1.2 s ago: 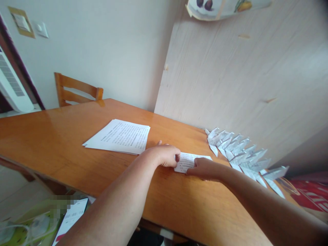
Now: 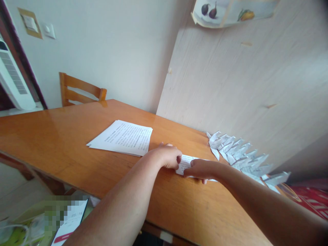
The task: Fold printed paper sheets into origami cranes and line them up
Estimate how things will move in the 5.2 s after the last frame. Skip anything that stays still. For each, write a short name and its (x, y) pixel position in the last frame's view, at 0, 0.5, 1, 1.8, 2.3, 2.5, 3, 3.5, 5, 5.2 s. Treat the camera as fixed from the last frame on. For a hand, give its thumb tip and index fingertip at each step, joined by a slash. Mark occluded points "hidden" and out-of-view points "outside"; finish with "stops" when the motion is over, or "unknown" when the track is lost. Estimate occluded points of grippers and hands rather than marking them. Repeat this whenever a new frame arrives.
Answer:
right hand: (186, 177)/(190, 177) (183, 175)/(192, 178) (181, 176)/(193, 179) (177, 174)/(189, 177) (180, 173)/(193, 179) (181, 175)/(193, 179) (178, 175)/(190, 179) (185, 176)/(193, 179) (222, 184)/(226, 183) (223, 185)/(228, 184)

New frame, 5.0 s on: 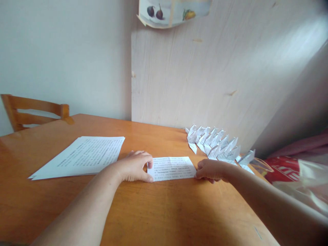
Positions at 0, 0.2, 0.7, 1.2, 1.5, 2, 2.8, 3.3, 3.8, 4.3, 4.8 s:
folded printed paper sheet: (172, 169) (172, 169) (172, 168) (174, 169) (173, 169) (173, 169) (173, 169) (172, 170) (173, 168) (178, 157) (177, 165)
left hand: (152, 182)/(150, 171) (152, 182)/(150, 170) (152, 180)/(150, 170) (159, 186)/(160, 160) (159, 188)/(160, 161) (161, 187)/(162, 161) (161, 185)/(161, 161) (162, 186)/(162, 161) (163, 182)/(165, 163) (160, 152)/(163, 155) (162, 154)/(160, 161)
right hand: (199, 179)/(202, 177) (201, 179)/(204, 177) (203, 177)/(203, 176) (193, 164)/(190, 161) (190, 178)/(186, 160) (189, 178)/(185, 160) (191, 178)/(188, 159) (190, 178)/(187, 161) (189, 176)/(187, 161) (192, 167)/(194, 147) (203, 153)/(193, 151)

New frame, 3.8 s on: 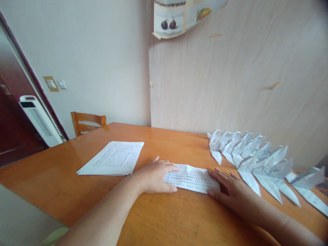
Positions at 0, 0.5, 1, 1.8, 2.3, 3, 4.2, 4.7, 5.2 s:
folded printed paper sheet: (190, 178) (194, 166) (193, 176) (191, 184) (191, 184) (190, 189) (188, 195) stops
left hand: (177, 193)/(181, 172) (174, 160)/(177, 163) (176, 162)/(175, 169) (169, 169)/(172, 166) (168, 170)/(172, 166) (169, 172)/(172, 171) (184, 195)/(189, 180) stops
right hand: (211, 191)/(208, 172) (213, 180)/(216, 157) (227, 165)/(215, 161) (212, 176)/(213, 183) (212, 177)/(214, 185) (209, 183)/(215, 189) (213, 190)/(204, 185) (212, 199)/(196, 191) (212, 202)/(198, 199)

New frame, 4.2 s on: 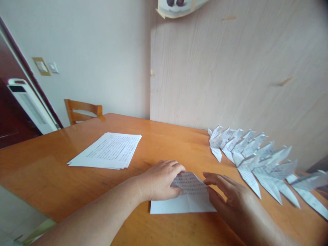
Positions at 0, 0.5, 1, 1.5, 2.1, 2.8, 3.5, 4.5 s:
left hand: (181, 192)/(187, 177) (182, 194)/(188, 177) (183, 193)/(188, 176) (183, 194)/(189, 174) (183, 193)/(191, 179) (183, 193)/(188, 176) (182, 193)/(191, 171) (183, 194)/(190, 182)
right hand: (213, 188)/(204, 183) (212, 198)/(194, 189) (211, 201)/(196, 197) (214, 203)/(197, 198) (209, 204)/(195, 197) (211, 206)/(192, 197) (211, 207)/(192, 196) (209, 209)/(191, 199)

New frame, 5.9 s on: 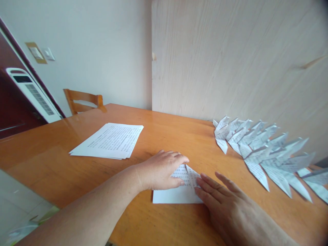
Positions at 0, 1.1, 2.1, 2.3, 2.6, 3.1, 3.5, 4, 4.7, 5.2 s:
folded printed paper sheet: (187, 184) (187, 185) (187, 186) (187, 186) (187, 186) (188, 187) (188, 188) (187, 188) (189, 188) (193, 189)
left hand: (184, 183)/(190, 165) (185, 183)/(195, 160) (183, 183)/(189, 171) (184, 184)/(189, 173) (184, 183)/(190, 172) (183, 182)/(190, 179) (195, 182)/(188, 179) (191, 183)/(189, 180) (195, 185)/(189, 176) (195, 186)/(189, 176)
right hand: (210, 202)/(196, 191) (215, 203)/(196, 193) (209, 205)/(193, 192) (207, 206)/(194, 194) (206, 208)/(193, 194) (207, 206)/(193, 194) (205, 209)/(192, 193) (210, 207)/(192, 194) (213, 210)/(194, 191) (229, 179)/(216, 172)

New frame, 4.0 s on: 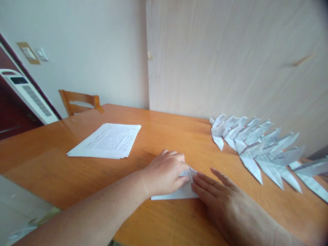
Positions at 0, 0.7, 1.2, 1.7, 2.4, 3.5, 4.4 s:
folded printed paper sheet: (184, 184) (186, 184) (190, 185) (191, 185) (190, 185) stops
left hand: (188, 179)/(186, 177) (192, 181)/(186, 173) (192, 182)/(186, 173) (192, 181)/(184, 174) (191, 179)/(188, 165) (190, 179)/(188, 152) (192, 181)/(190, 168)
right hand: (207, 202)/(190, 190) (209, 204)/(191, 187) (224, 173)/(212, 168) (205, 180)/(205, 186) (204, 182)/(196, 177) (198, 179)/(185, 162) (207, 182)/(191, 174)

